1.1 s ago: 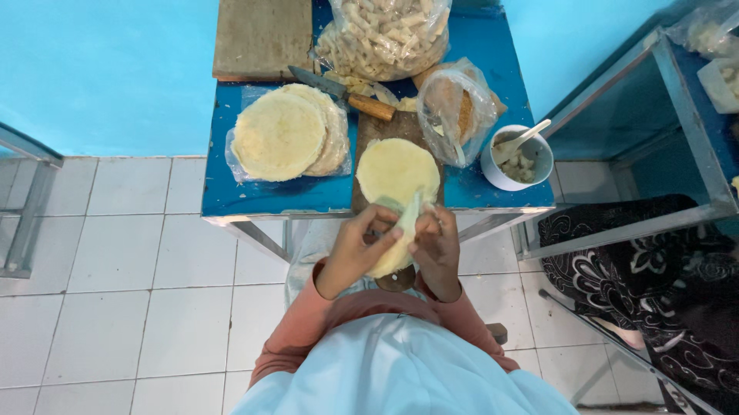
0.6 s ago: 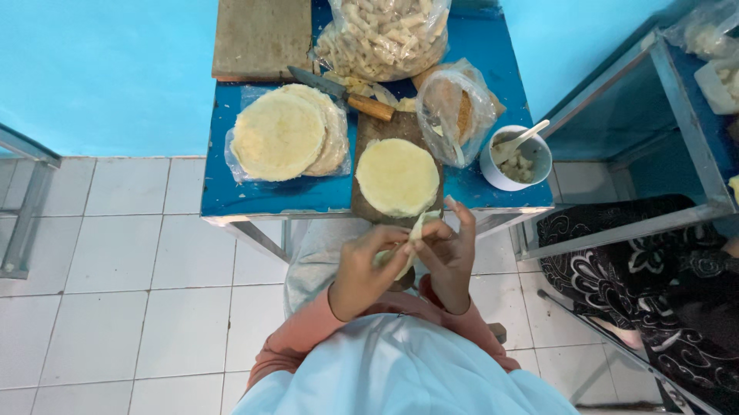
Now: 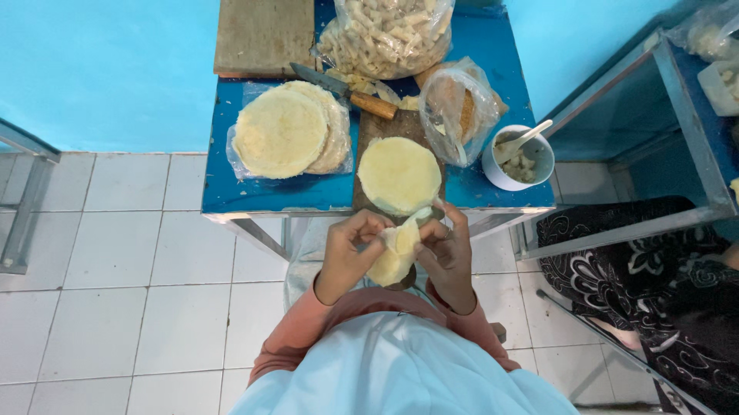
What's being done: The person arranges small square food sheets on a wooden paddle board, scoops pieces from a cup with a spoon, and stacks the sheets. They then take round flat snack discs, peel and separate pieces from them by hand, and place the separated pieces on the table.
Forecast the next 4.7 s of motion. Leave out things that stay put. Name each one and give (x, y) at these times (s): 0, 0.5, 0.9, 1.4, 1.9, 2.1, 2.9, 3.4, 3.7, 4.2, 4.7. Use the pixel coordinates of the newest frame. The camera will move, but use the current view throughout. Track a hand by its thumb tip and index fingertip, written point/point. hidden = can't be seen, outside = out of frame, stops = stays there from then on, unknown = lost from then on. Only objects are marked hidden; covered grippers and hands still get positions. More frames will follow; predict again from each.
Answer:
stack of round pale yellow wrappers: (396, 250) (411, 208) (417, 184) (431, 134) (456, 80) (391, 44) outside outside outside outside outside
left hand: (384, 237)/(384, 234) (418, 211)/(405, 195) (412, 177)/(404, 174) (419, 126)/(410, 127) (465, 76)/(454, 62) (410, 36)/(396, 27) outside outside outside outside outside
right hand: (416, 246)/(438, 201) (420, 204)/(446, 163) (431, 184)/(461, 141) (451, 133)/(478, 84) (462, 77)/(490, 35) (411, 45)/outside outside outside outside outside outside

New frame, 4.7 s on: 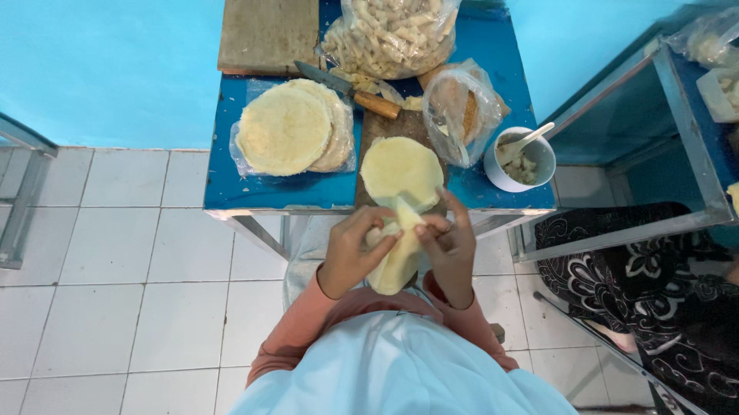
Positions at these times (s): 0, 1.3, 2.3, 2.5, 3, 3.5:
stack of round pale yellow wrappers: (395, 248) outside outside outside outside outside
left hand: (396, 233)/(387, 213) outside outside outside outside outside
right hand: (420, 227)/(445, 189) outside outside outside outside outside

